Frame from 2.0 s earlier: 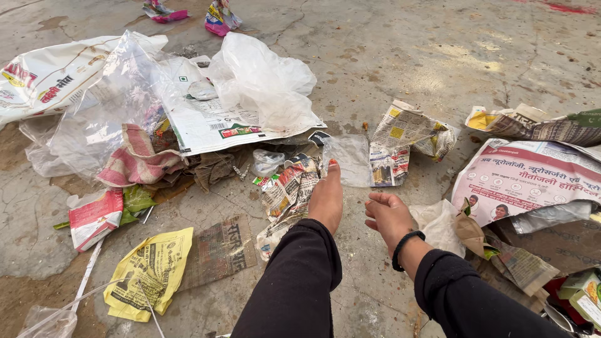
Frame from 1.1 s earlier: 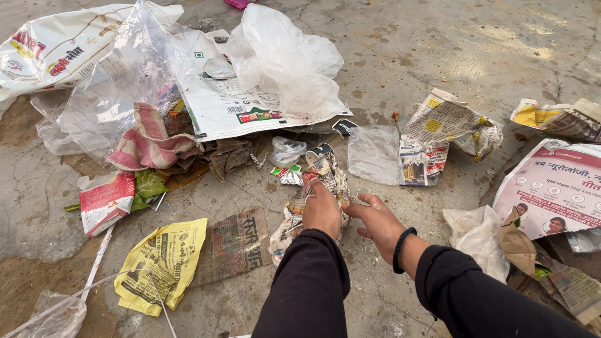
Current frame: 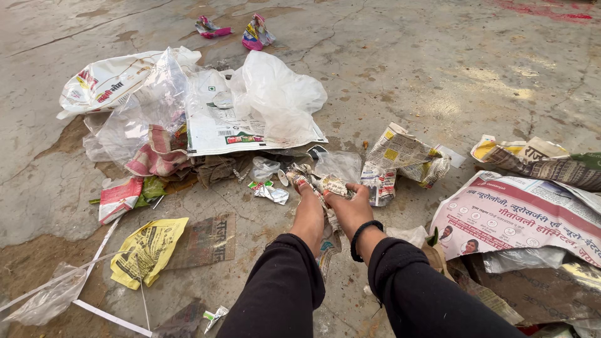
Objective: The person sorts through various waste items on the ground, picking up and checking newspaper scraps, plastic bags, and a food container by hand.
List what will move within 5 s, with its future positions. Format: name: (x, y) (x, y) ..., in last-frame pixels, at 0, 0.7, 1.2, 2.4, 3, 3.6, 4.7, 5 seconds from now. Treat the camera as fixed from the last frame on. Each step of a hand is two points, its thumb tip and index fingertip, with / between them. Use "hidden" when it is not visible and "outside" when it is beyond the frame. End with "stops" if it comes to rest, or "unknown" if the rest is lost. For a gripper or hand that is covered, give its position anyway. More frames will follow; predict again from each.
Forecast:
crumpled newspaper sheet: (324, 195) (402, 218) (435, 234) (438, 245) (430, 273) stops
newspaper scrap with yellow patches: (402, 161) (402, 161) (402, 161) (402, 161) (402, 161) (394, 150) (390, 149) (398, 143)
left hand: (303, 184)/(310, 204) (367, 174)/(387, 191) (404, 179)/(420, 198) (421, 182)/(433, 204) (384, 162)/(387, 181) (364, 156)/(375, 169) (368, 154)/(374, 165) (374, 150)/(378, 163)
right hand: (326, 193)/(350, 186) (424, 204)/(439, 207) (470, 218)/(496, 216) (460, 205)/(458, 192) (414, 188)/(413, 179) (412, 177)/(413, 172) (428, 173)/(416, 174) (425, 169)/(406, 167)

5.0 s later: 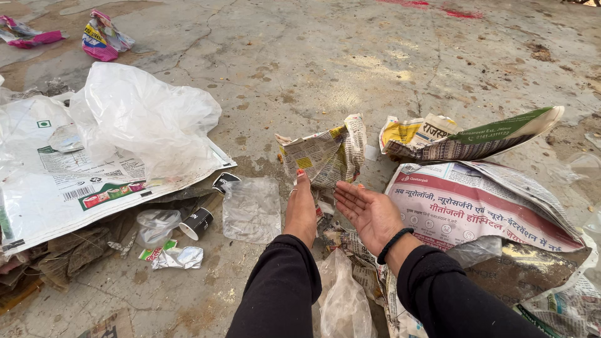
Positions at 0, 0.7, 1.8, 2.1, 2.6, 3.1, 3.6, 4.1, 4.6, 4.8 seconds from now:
newspaper scrap with yellow patches: (324, 160) (357, 143) (447, 172) (444, 182) (431, 176) (413, 178) (372, 187) (379, 188) (360, 190) (360, 190)
left hand: (299, 174)/(306, 185) (331, 153)/(328, 166) (400, 162)/(407, 182) (416, 175)/(426, 196) (403, 172)/(414, 190) (390, 167)/(384, 176) (389, 168)/(397, 179) (363, 169)/(370, 177) (296, 171)/(305, 183) (267, 174)/(282, 186)
right hand: (362, 185)/(340, 186) (396, 173)/(377, 172) (440, 194)/(455, 203) (457, 205)/(475, 219) (456, 193)/(469, 214) (447, 183)/(460, 204) (421, 204)/(419, 196) (408, 181)/(402, 176) (331, 194)/(323, 187) (312, 203)/(307, 194)

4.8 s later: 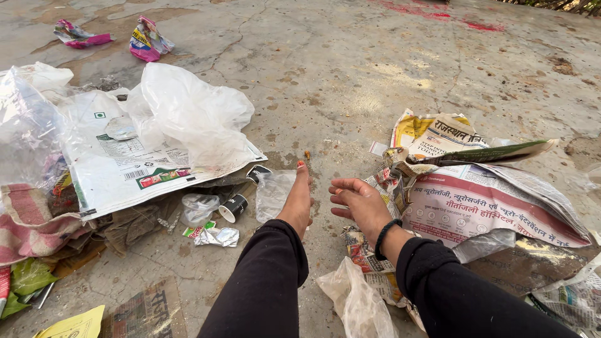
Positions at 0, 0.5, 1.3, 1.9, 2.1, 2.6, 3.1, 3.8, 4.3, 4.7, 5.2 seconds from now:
small flat clear plastic bag: (274, 194) (274, 194) (285, 192) (294, 189) (313, 185) (344, 174) (403, 182) (435, 198) (439, 214) (451, 237) (451, 237)
left hand: (300, 165)/(310, 178) (263, 172)/(272, 189) (255, 183)/(264, 195) (269, 172)/(277, 184) (290, 164)/(299, 177) (327, 153)/(343, 167) (385, 143)/(410, 171) (398, 151)/(411, 173) (393, 156)/(405, 179) (383, 154)/(396, 177) (341, 154)/(358, 176)
right hand: (340, 192)/(335, 185) (311, 204)/(310, 201) (298, 213)/(295, 215) (315, 208)/(305, 202) (323, 209)/(311, 202) (351, 197)/(355, 175) (404, 191)/(412, 172) (443, 202)/(454, 196) (477, 193)/(520, 176) (483, 193)/(486, 173) (384, 188)/(379, 179)

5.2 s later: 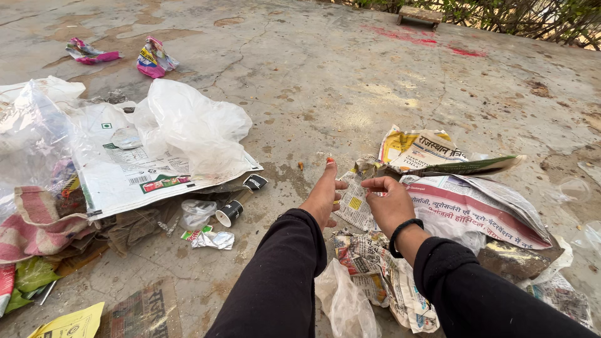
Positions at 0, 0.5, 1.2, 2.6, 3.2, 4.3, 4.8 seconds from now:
black paper cup: (229, 213) (229, 213) (229, 213) (233, 211) (246, 197) (309, 179) (365, 179)
crumpled translucent plastic wad: (196, 213) (196, 213) (196, 213) (195, 228) (234, 221) (295, 220) (353, 217)
left hand: (330, 163)/(347, 185) (258, 172)/(279, 190) (209, 185)/(229, 199) (208, 195)/(221, 212) (217, 181)/(236, 201) (285, 158)/(295, 179) (343, 158)/(344, 179)
right hand: (369, 195)/(365, 187) (320, 205)/(316, 198) (270, 211)/(277, 202) (234, 223)/(240, 209) (245, 216)/(247, 201) (299, 222)/(306, 187) (355, 217)/(363, 187)

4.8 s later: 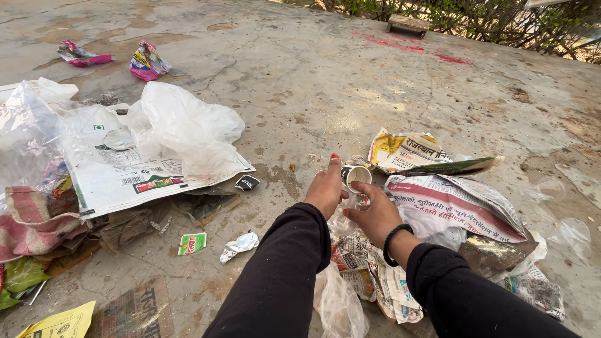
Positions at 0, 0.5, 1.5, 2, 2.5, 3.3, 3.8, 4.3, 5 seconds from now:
black paper cup: (355, 177) (394, 180) (442, 192) (392, 179) stops
crumpled translucent plastic wad: (344, 212) (378, 207) (423, 215) (418, 219) stops
crumpled silver foil wrapper: (239, 246) (239, 246) (239, 246) (239, 246) (239, 246) (239, 246) (239, 246) (239, 246) (251, 240)
left hand: (334, 157)/(336, 178) (365, 175)/(357, 172) (397, 183)/(400, 202) (392, 175)/(389, 192) (366, 170)/(362, 185) (281, 173)/(284, 189) (245, 177)/(259, 196) (202, 190)/(213, 211) (199, 203)/(204, 222)
right hand: (346, 213)/(354, 185) (386, 207)/(397, 183) (443, 214)/(447, 201) (456, 210)/(447, 199) (420, 201)/(411, 194) (336, 200)/(327, 197) (284, 207)/(279, 204) (246, 224)/(252, 218) (248, 257)/(267, 217)

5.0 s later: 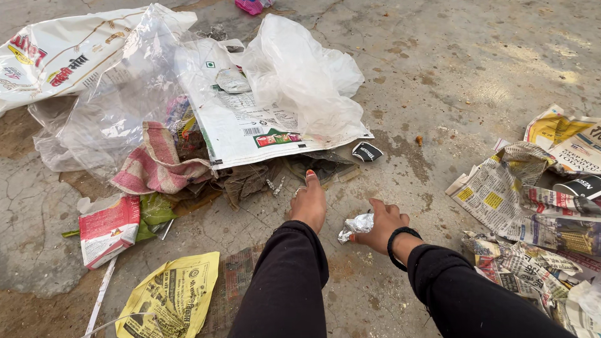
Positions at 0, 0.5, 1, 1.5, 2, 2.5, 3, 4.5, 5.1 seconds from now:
crumpled silver foil wrapper: (358, 225) (342, 212) (323, 201) (325, 207) (304, 195) (331, 197) (338, 183) (473, 187) (526, 207)
small green sachet: hidden hidden hidden hidden hidden (336, 201) (348, 202) (485, 201) (550, 207)
left hand: (308, 173)/(304, 191) (298, 177)/(307, 195) (295, 179)/(297, 196) (300, 179)/(303, 197) (309, 183)/(323, 203) (311, 181)/(321, 192) (321, 166)/(333, 182) (451, 159)/(453, 186) (503, 163)/(498, 198)
right hand: (350, 242)/(374, 200) (338, 221)/(352, 203) (319, 212)/(329, 190) (321, 227)/(320, 198) (327, 226)/(335, 194) (329, 208)/(330, 192) (342, 182)/(338, 181) (469, 196)/(466, 190) (526, 211)/(518, 202)

